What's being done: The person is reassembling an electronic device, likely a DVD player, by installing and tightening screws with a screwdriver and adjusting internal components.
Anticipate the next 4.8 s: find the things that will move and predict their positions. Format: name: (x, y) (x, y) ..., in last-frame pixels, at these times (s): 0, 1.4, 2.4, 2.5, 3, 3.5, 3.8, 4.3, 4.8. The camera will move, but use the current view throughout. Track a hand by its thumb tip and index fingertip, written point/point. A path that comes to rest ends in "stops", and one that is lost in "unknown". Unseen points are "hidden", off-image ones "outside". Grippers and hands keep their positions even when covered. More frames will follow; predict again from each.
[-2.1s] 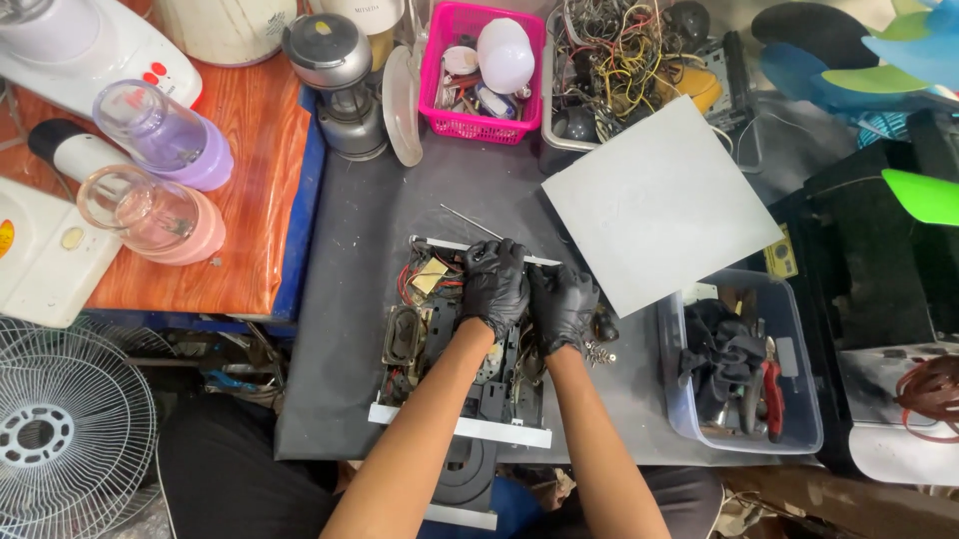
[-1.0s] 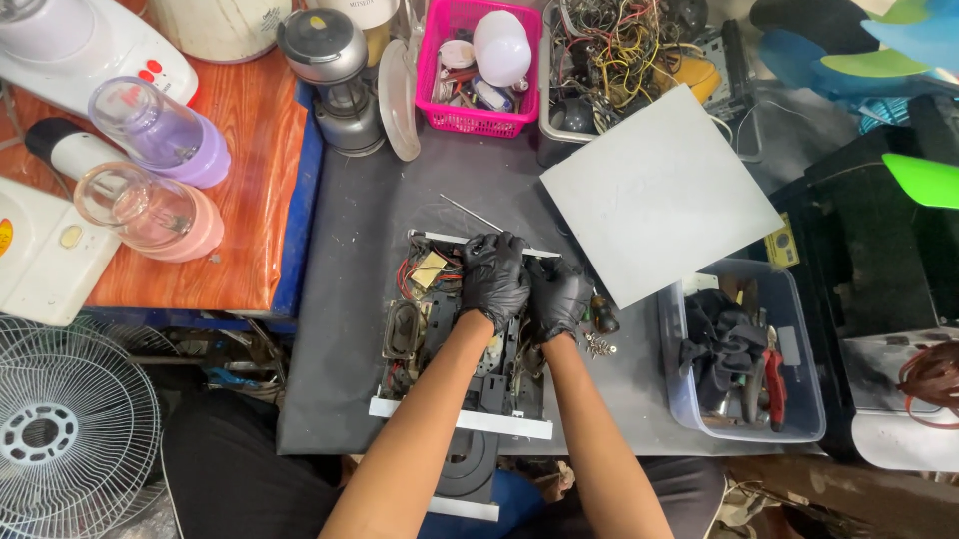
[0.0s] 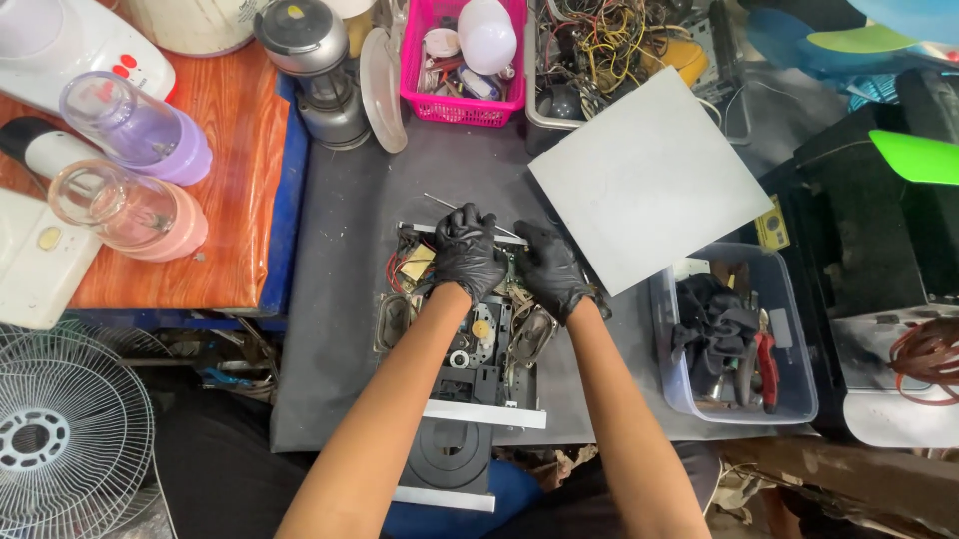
open DVD player with disc tray: (465, 326) (456, 332) (457, 332) (459, 333) (462, 331) (448, 329) (435, 322) (434, 319) (430, 313)
left hand: (501, 253)/(493, 222) (400, 271)/(400, 231) (413, 369)/(399, 326) (412, 382)/(412, 362) (393, 363)/(397, 396) (351, 318)/(342, 356) (361, 284)/(343, 310) (414, 350)/(379, 312) (373, 331)/(374, 284)
right hand: (515, 254)/(510, 227) (505, 263)/(507, 224) (494, 253)/(494, 228) (494, 246)/(492, 231) (491, 246)/(487, 235) (504, 259)/(502, 247) (506, 260)/(507, 259) (513, 265)/(513, 249) (516, 276)/(518, 261)

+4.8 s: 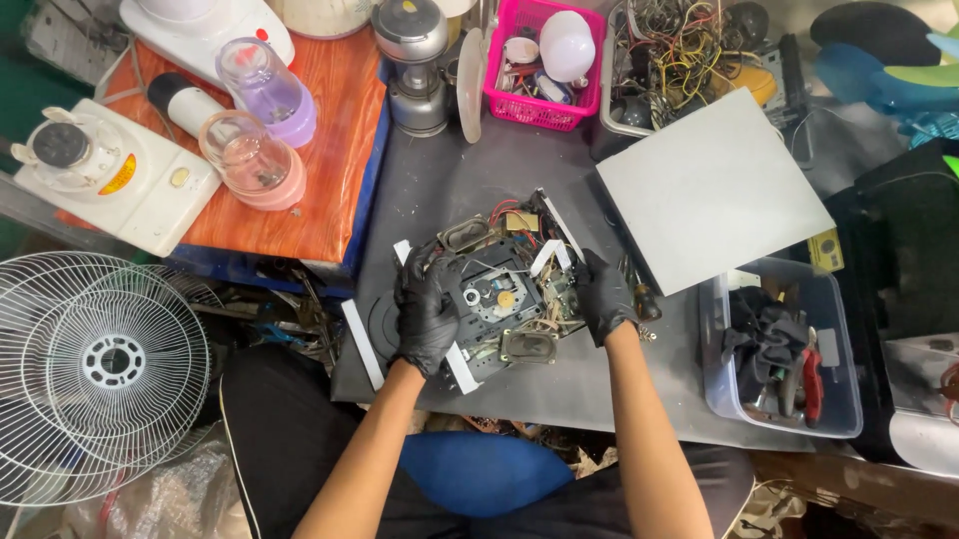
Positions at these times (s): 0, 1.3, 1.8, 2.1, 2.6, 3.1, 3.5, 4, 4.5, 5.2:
open DVD player with disc tray: (493, 289) (500, 271) (498, 267) (499, 269) (498, 267) stops
left hand: (442, 298)/(450, 254) (441, 259)/(472, 230) (496, 279)/(486, 250) (582, 369)/(565, 319) (556, 363)/(562, 331) (515, 311)/(509, 281) (448, 229)/(387, 176) (450, 230)/(385, 176) (457, 219)/(403, 173) (450, 226)/(427, 210)
right hand: (576, 265)/(577, 253) (573, 295)/(578, 295) (579, 276)/(581, 293) (587, 255)/(569, 237) (589, 262)/(571, 255) (590, 279)/(577, 265) (575, 277)/(571, 264) (545, 281)/(558, 250) stops

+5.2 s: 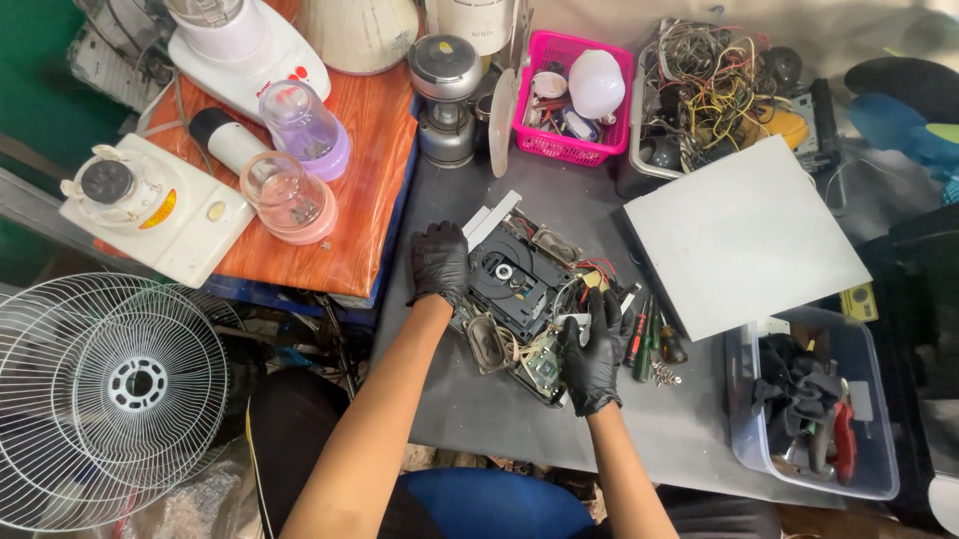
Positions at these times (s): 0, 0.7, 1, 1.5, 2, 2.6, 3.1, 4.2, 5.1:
left hand: (478, 257)/(455, 241) (478, 254)/(462, 228) (469, 239)/(461, 231) (475, 242)/(465, 230) (471, 233)/(467, 225) (494, 249)/(467, 217) (466, 212)/(459, 223) (480, 217)/(472, 220) (496, 255)/(472, 219)
right hand: (569, 319)/(590, 288) (563, 319)/(589, 290) (563, 318)/(590, 285) (519, 343)/(544, 290) (503, 322)/(535, 256) (514, 323)/(541, 254) (509, 330)/(539, 254) (513, 328)/(541, 252) (521, 338)/(546, 258)

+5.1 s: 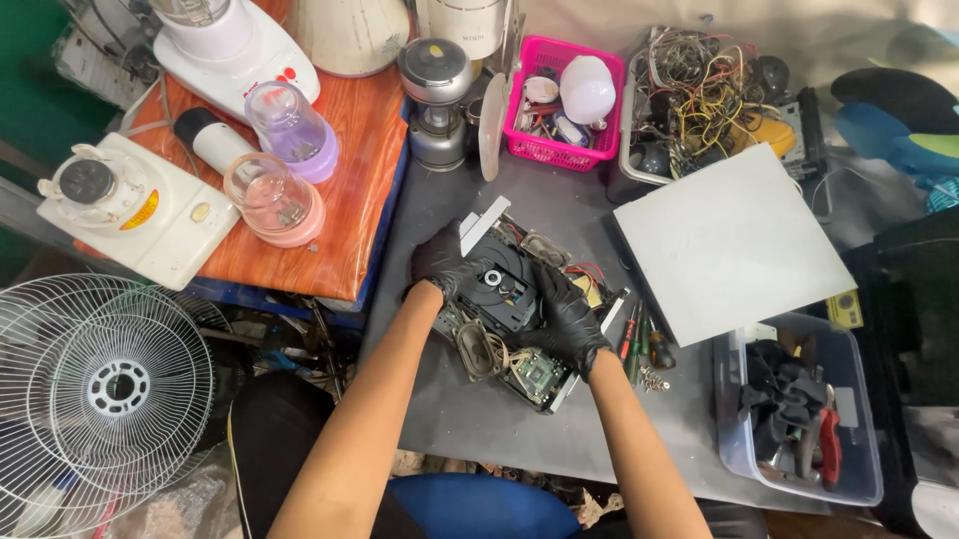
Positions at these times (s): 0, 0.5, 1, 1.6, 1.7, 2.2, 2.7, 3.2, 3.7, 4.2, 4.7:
left hand: (484, 261)/(460, 224) (495, 278)/(458, 217) (495, 295)/(468, 215) (495, 271)/(472, 216) (505, 280)/(473, 216) (506, 281)/(473, 216) (482, 252)/(475, 217) (506, 279)/(478, 219) (508, 310)/(477, 219) (504, 304)/(474, 218) (502, 288)/(474, 220)
right hand: (508, 346)/(533, 265) (515, 340)/(531, 268) (511, 340)/(533, 268) (518, 324)/(526, 264) (521, 292)/(523, 259) (520, 302)/(522, 266) (526, 294)/(516, 269) (530, 294)/(525, 276) (522, 274)/(526, 266) (528, 279)/(528, 263) (502, 316)/(495, 291)

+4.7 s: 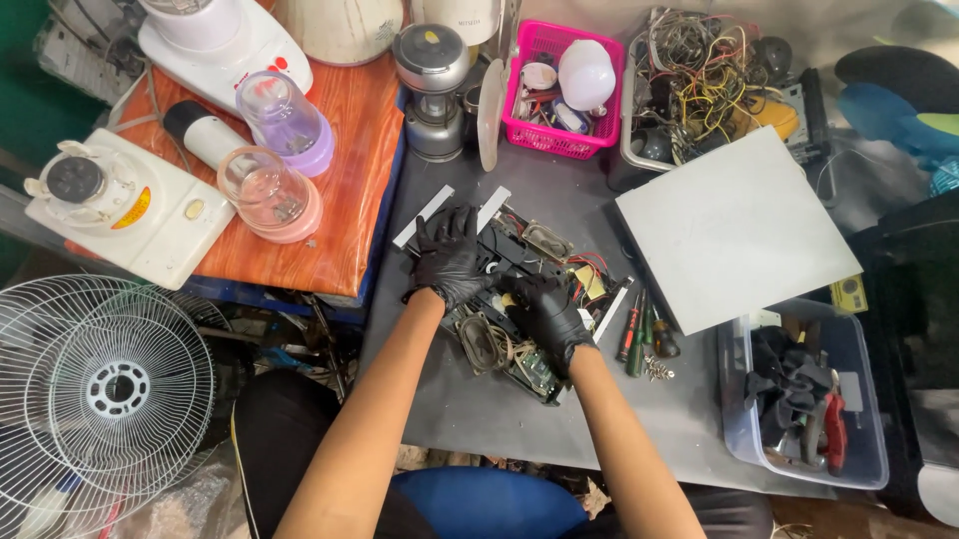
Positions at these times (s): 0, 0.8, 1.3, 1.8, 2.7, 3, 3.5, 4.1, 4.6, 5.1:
left hand: (504, 279)/(474, 210) (507, 279)/(473, 208) (506, 280)/(471, 207) (505, 275)/(457, 199) (482, 236)/(428, 192) (482, 245)/(451, 219) (465, 244)/(454, 225) (476, 236)/(458, 206) (475, 250)/(455, 222) (472, 247)/(452, 220)
right hand: (504, 307)/(497, 281) (503, 306)/(505, 284) (503, 309)/(506, 290) (534, 287)/(545, 263) (515, 259)/(521, 244) (516, 243)/(519, 240) (511, 265)/(524, 244) (522, 273)/(534, 254) (513, 275)/(525, 248) (507, 328)/(509, 294)

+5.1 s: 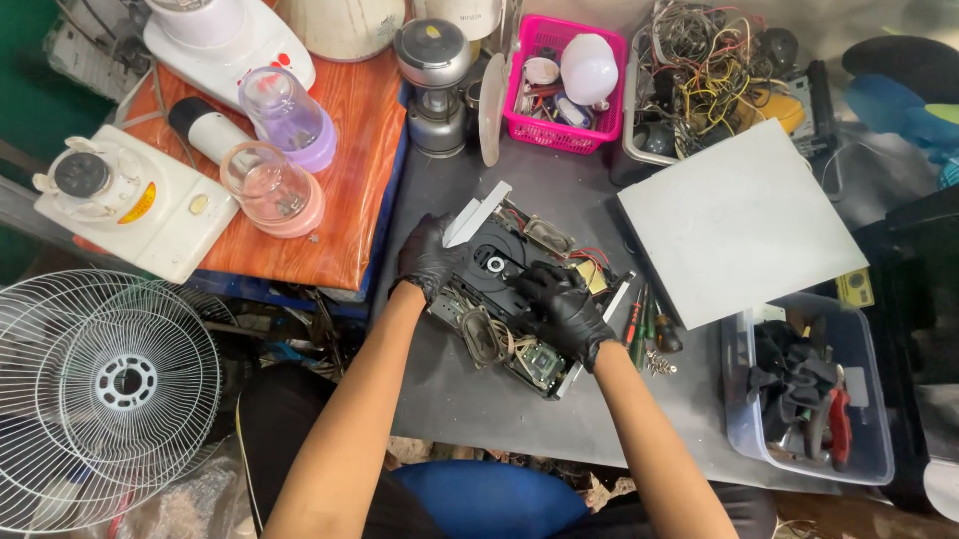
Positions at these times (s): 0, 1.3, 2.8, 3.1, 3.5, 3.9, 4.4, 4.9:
open DVD player with disc tray: (518, 289) (516, 289) (532, 280) (530, 276) (533, 279) stops
left hand: (474, 244)/(455, 217) (475, 238)/(463, 217) (531, 385)/(547, 343) (508, 378)/(512, 334) (496, 368)/(491, 327) (480, 371)/(479, 335) (490, 375)/(483, 334) (487, 369)/(486, 342)
right hand: (509, 323)/(511, 289) (520, 331)/(532, 295) (603, 319)/(622, 316) (593, 325)/(619, 328) (597, 350)/(617, 323) (585, 352)/(611, 330) (590, 360)/(623, 327) (629, 365)/(644, 339)

